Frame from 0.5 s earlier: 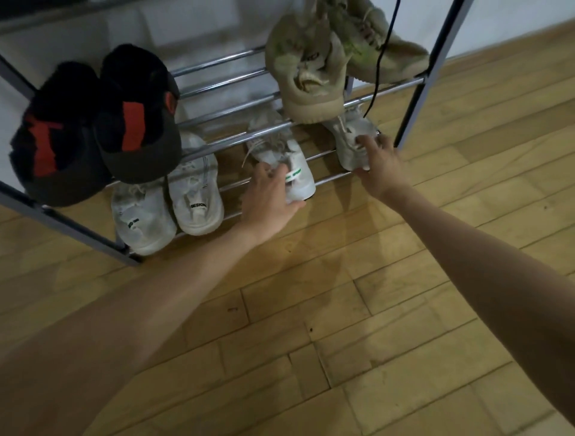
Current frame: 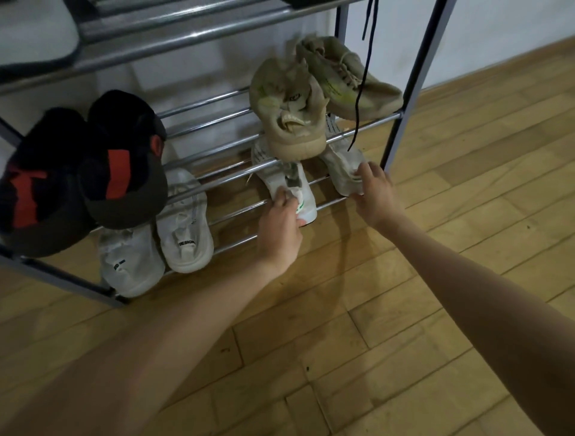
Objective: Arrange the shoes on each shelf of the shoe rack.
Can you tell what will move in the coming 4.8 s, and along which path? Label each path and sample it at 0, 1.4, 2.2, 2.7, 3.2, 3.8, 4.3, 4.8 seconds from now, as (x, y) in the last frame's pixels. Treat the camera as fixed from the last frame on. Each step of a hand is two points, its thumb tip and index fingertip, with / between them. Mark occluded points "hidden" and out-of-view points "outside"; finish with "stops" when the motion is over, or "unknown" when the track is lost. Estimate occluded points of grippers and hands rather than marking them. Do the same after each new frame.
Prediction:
white sneaker with green heel stripe: (287, 183) (304, 180) stops
beige sneaker: (288, 108) (286, 102) (215, 120) (215, 120) (215, 120) (232, 117) (239, 111) (300, 89)
beige sneaker: (348, 79) (342, 78) (365, 110) (360, 166) (314, 167) (340, 77) (343, 76) (350, 80)
left hand: (295, 222)/(294, 200) (314, 158)/(293, 109) (317, 198)/(275, 91) (346, 242)/(327, 138) (312, 176)/(329, 172) (257, 148)/(235, 114) (274, 174)/(259, 134) (342, 133)/(321, 108)
right hand: (355, 196)/(358, 173) (371, 131)/(368, 103) (377, 82)/(395, 67) (483, 34)/(402, 85) (337, 225)/(352, 168) (348, 104)/(354, 87) (350, 97)/(364, 83) (378, 121)/(374, 88)

